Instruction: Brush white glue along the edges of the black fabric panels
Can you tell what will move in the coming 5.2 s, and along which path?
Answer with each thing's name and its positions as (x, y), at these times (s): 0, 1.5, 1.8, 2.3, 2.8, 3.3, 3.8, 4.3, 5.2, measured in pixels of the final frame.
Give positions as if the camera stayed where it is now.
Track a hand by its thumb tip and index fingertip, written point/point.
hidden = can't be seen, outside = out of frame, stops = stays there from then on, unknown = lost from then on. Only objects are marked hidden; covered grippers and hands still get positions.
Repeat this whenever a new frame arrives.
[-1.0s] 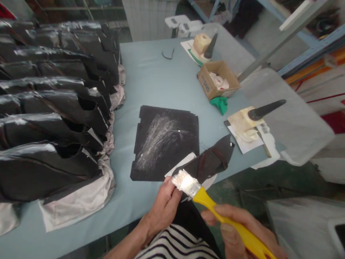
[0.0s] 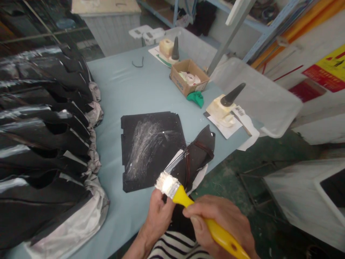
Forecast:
yellow-handled glue brush: (195, 213) (207, 167) (214, 143) (220, 138) (226, 131) (231, 128) (220, 134) (220, 145) (227, 135)
black fabric panel with brown straps: (189, 165) (183, 165) (178, 167) (177, 167) (176, 166) (176, 166) (175, 168) (175, 170) (178, 167)
left hand: (175, 191)/(179, 192) (165, 182)/(164, 178) (162, 183)/(158, 188) (159, 180)/(157, 184) (157, 179)/(154, 176) (159, 180)/(154, 177) (158, 182)/(155, 181) stops
right hand: (198, 211)/(190, 215) (205, 160)/(200, 164) (214, 140)/(210, 143) (220, 136)/(214, 140) (228, 125)/(221, 130) (230, 125)/(223, 131) (220, 131)/(215, 135) (223, 141)/(218, 144) (225, 133)/(220, 136)

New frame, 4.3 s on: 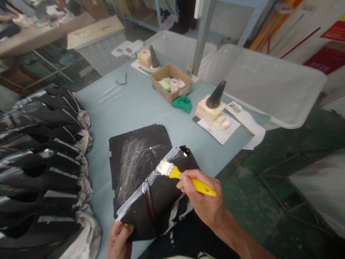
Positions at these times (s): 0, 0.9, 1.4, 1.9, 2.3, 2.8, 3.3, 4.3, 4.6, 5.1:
yellow-handled glue brush: (185, 178) (200, 159) (168, 184) (182, 166) (167, 157) (150, 173) (150, 165) (160, 168) (140, 189) (134, 187)
black fabric panel with brown straps: (157, 197) (160, 194) (160, 194) (159, 194) (161, 194) (160, 193) (157, 196) (156, 190) (154, 191) (153, 190)
left hand: (133, 222)/(133, 218) (134, 222)/(134, 218) (133, 224)/(135, 218) (133, 224)/(135, 219) (134, 223)/(136, 217) (136, 219)/(138, 215) (132, 218)/(134, 209) (134, 211)/(139, 200) (136, 211)/(145, 202) (139, 210)/(148, 198)
right hand: (187, 172)/(183, 177) (196, 157)/(193, 159) (168, 178)/(166, 182) (177, 161)/(179, 163) (163, 157)/(165, 158) (150, 177)/(148, 180) (149, 164)/(153, 165) (157, 167)/(154, 168) (139, 186)/(138, 187) (130, 189)/(131, 190)

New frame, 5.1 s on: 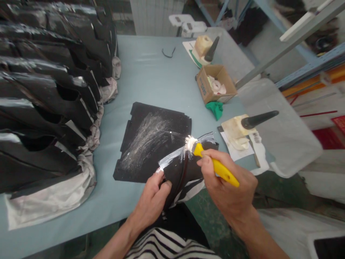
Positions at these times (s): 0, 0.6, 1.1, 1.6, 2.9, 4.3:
yellow-handled glue brush: (210, 160) (194, 166) (215, 171) (281, 181) (277, 175) (186, 143)
black fabric panel with brown straps: (189, 168) (181, 167) (177, 167) (188, 162) (209, 174) (157, 166)
left hand: (171, 180)/(178, 173) (164, 177)/(173, 172) (155, 171)/(154, 171) (167, 167)/(163, 157) (147, 152)/(146, 134) (136, 159)/(131, 158)
right hand: (206, 159)/(200, 160) (193, 161)/(187, 162) (216, 173)/(210, 169) (248, 180)/(246, 175) (257, 167)/(257, 163) (191, 146)/(183, 148)

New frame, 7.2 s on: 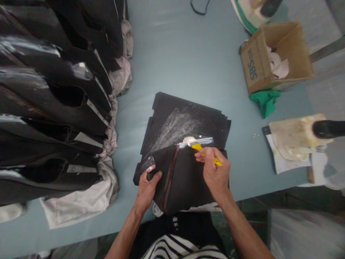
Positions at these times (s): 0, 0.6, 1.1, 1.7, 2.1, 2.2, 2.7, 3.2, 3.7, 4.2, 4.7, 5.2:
yellow-handled glue brush: (203, 151) (188, 159) (170, 165) (171, 164) (166, 176) (163, 182) (182, 161) (193, 161) (203, 165) (251, 201) (232, 206) (262, 184)
black fabric panel with brown straps: (186, 176) (185, 176) (183, 178) (184, 178) (185, 178) (184, 178) (185, 176) (185, 177) (187, 179) (198, 190) (197, 194) (192, 189)
left hand: (161, 171)/(155, 167) (162, 172)/(158, 167) (162, 173)/(161, 173) (161, 180)/(166, 173) (161, 182)/(168, 174) (160, 181)/(167, 174) (160, 180)/(166, 173) (160, 174)/(157, 168) (162, 178)/(157, 173) (168, 195)/(161, 187) (169, 199)/(162, 192) (165, 190)/(157, 181)
right hand: (205, 150)/(196, 156) (186, 160)/(180, 165) (171, 163)/(168, 169) (170, 160)/(169, 170) (162, 173)/(165, 187) (163, 173)/(165, 187) (186, 157)/(181, 167) (191, 160)/(187, 167) (203, 164)/(198, 168) (246, 199)/(243, 198) (225, 217)/(222, 217) (260, 180)/(252, 180)

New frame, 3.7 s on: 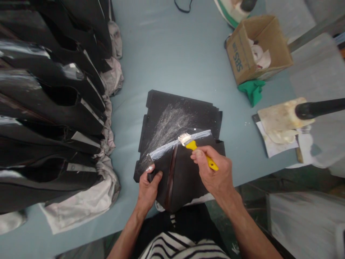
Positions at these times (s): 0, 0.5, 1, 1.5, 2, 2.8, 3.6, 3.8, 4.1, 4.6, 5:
yellow-handled glue brush: (198, 151) (241, 174) (223, 177) (250, 159) (209, 156) (202, 152) (197, 162) (195, 157) (196, 150) (225, 136) (207, 121)
black fabric panel with brown straps: (185, 170) (196, 178) (196, 181) (191, 177) (185, 171) (185, 169) (185, 172) (184, 173) (184, 173) (186, 172) (187, 172)
left hand: (162, 170)/(157, 167) (168, 184)/(162, 179) (169, 188)/(163, 183) (165, 181)/(157, 174) (161, 174)/(151, 169) (162, 171)/(154, 166) (161, 176)/(150, 172) (160, 175)/(151, 171) (161, 176)/(151, 172) (163, 174)/(153, 171) (165, 174)/(155, 171)
right hand: (198, 150)/(194, 155) (237, 173)/(234, 173) (217, 185)/(215, 189) (248, 156)/(242, 158) (211, 155)/(205, 155) (201, 151)/(196, 152) (195, 165)/(189, 164) (195, 164)/(189, 162) (200, 156)/(192, 153) (232, 132)/(220, 134) (210, 116)/(204, 119)

